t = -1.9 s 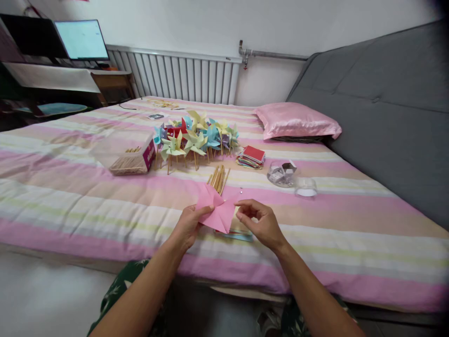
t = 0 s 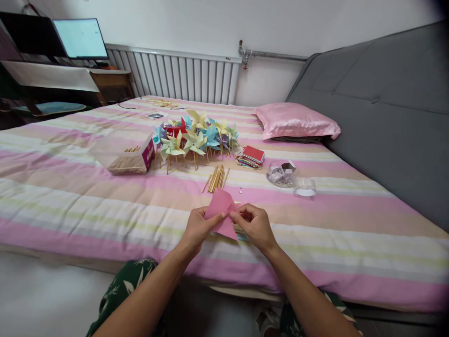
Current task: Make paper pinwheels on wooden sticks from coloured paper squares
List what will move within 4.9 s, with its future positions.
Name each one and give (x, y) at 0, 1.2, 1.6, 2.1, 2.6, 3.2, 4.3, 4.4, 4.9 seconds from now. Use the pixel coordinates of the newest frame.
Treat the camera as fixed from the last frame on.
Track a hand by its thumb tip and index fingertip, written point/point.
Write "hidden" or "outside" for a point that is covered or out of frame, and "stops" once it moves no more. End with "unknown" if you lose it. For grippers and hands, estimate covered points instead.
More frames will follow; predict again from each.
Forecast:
pink paper pinwheel: (222, 213) (224, 212) (225, 213) (230, 218) (228, 224) (211, 210) (216, 212) (216, 212) (220, 210)
left hand: (228, 214)/(226, 216) (225, 211)/(226, 209) (226, 213)/(228, 210) (228, 216)/(229, 220) (232, 221)/(232, 217) (211, 204)/(210, 202) (219, 210)/(219, 206) (220, 210)/(220, 203) (225, 211)/(224, 203)
right hand: (231, 214)/(234, 219) (230, 213)/(243, 194) (229, 214)/(230, 215) (233, 216)/(236, 219) (230, 221)/(230, 222) (238, 213)/(237, 205) (225, 217)/(223, 220) (226, 215)/(224, 219) (228, 213)/(228, 220)

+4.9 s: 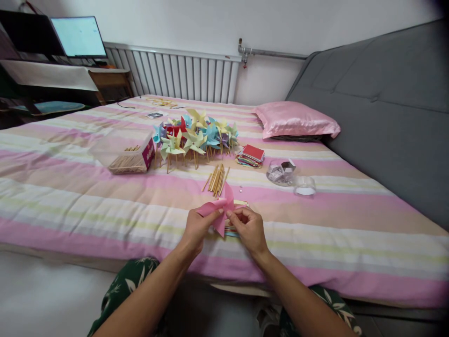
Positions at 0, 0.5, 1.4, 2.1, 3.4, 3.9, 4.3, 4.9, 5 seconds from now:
pink paper pinwheel: (220, 209) (223, 209) (225, 212) (228, 218) (227, 222) (219, 216) (212, 210) (217, 211) (217, 211)
left hand: (225, 210)/(225, 201) (227, 211)/(228, 207) (226, 211)/(227, 205) (224, 209)/(225, 209) (228, 220)/(223, 225) (219, 212)/(211, 217) (213, 207)/(211, 205) (218, 210)/(213, 215) (219, 209)/(213, 215)
right hand: (229, 211)/(228, 218) (228, 211)/(228, 218) (228, 212)/(228, 211) (231, 216)/(238, 222) (230, 221)/(226, 217) (237, 210)/(240, 197) (227, 226)/(220, 216) (221, 224)/(220, 225) (222, 222)/(222, 223)

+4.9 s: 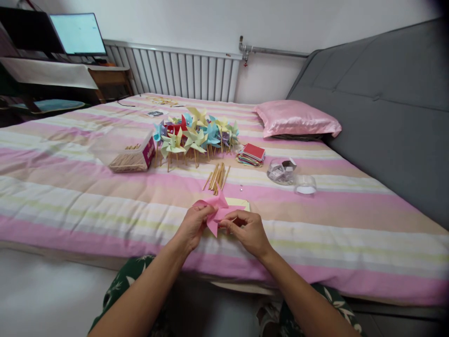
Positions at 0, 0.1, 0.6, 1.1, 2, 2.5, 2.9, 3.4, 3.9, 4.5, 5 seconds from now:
pink paper pinwheel: (218, 210) (218, 210) (219, 208) (221, 207) (225, 206) (221, 211) (225, 216) (225, 215) (217, 204) stops
left hand: (219, 209)/(214, 213) (220, 208)/(214, 214) (221, 209)/(218, 213) (226, 210)/(223, 212) (228, 212)/(227, 209) (224, 212)/(219, 218) (227, 217)/(218, 224) (226, 217)/(218, 222) (216, 208)/(213, 214) stops
right hand: (222, 222)/(221, 223) (223, 220)/(223, 222) (227, 213)/(227, 218) (230, 211)/(230, 215) (232, 211)/(231, 216) (232, 210)/(237, 216) (232, 211)/(235, 202) (230, 213)/(234, 205) (247, 188)/(240, 185) (256, 197)/(252, 197) (259, 195)/(254, 196)

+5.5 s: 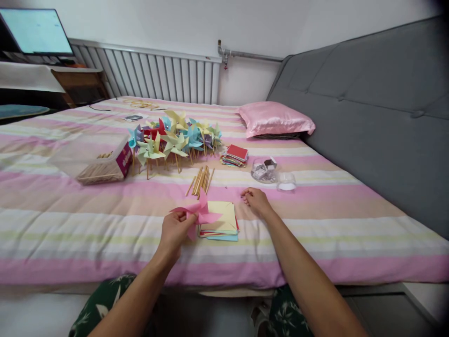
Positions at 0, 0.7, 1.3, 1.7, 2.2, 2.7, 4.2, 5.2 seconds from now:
pink paper pinwheel: (200, 212) (199, 212) (198, 213) (202, 211) (202, 211) (202, 210) (207, 214) (209, 214)
left hand: (200, 214)/(198, 218) (202, 215)/(200, 218) (202, 215)/(199, 222) (205, 218)/(201, 223) (206, 218)/(201, 225) (206, 218)/(207, 217) (205, 221)/(198, 231) (209, 225)/(210, 221)
right hand: (248, 194)/(241, 196) (245, 200)/(241, 201) (207, 221)/(204, 222) (207, 220)/(203, 220) (206, 219)/(205, 218) (207, 217)/(206, 221) (206, 219)/(204, 218) (208, 221)/(205, 218)

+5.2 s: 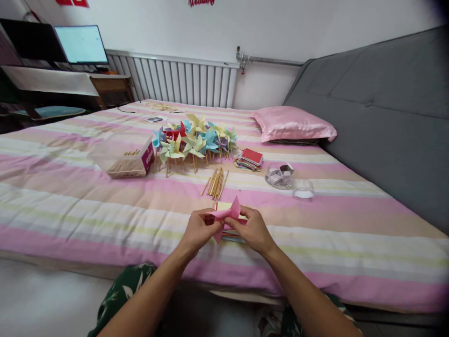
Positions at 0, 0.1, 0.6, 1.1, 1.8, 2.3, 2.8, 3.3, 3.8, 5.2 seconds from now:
pink paper pinwheel: (227, 213) (228, 212) (260, 189) (266, 187) (269, 200) (257, 219) (260, 220) (257, 222) (257, 223) (266, 204)
wooden stick: hidden hidden hidden hidden (238, 194) (243, 209) (241, 213) (243, 215) (244, 214) (237, 212)
left hand: (226, 222)/(227, 219) (228, 222)/(228, 219) (221, 193)/(221, 194) (226, 181)/(225, 178) (232, 207)/(235, 212) (230, 220)/(235, 224) (230, 220)/(232, 232) (232, 221)/(232, 235) (234, 221)/(231, 235) (236, 217)/(239, 221)
right hand: (226, 219)/(222, 215) (227, 218)/(224, 215) (261, 192)/(262, 195) (266, 188)/(268, 191) (265, 202)/(260, 200) (261, 215)/(261, 214) (261, 217)/(265, 216) (258, 219)/(262, 219) (257, 220)/(261, 221) (264, 203)/(271, 200)

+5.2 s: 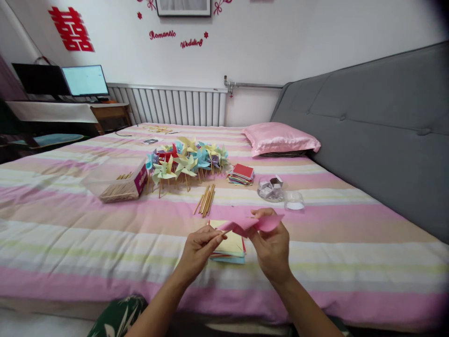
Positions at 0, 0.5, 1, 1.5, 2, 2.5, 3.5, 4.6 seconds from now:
pink paper pinwheel: (249, 224) (216, 195) (238, 199) (238, 198) (237, 196) (244, 200) (235, 192) (240, 198)
wooden stick: (226, 232) (212, 220) (230, 227) (230, 224) (223, 225) (232, 220) (224, 222) (232, 225)
small metal thumbtack: hidden (216, 194) (239, 198) (239, 198) hidden hidden hidden (240, 198)
left hand: (224, 238)/(228, 241) (215, 229)/(219, 228) (229, 242)/(232, 246) (229, 242)/(232, 246) (224, 237)/(225, 240) (224, 241)/(224, 243) (226, 237)/(227, 240) (232, 242)/(234, 247)
right hand: (246, 223)/(254, 219) (230, 222)/(230, 219) (228, 225)/(226, 228) (251, 209)/(248, 214) (256, 208)/(255, 211) (252, 209)/(251, 213) (236, 220)/(240, 211) (259, 208)/(253, 208)

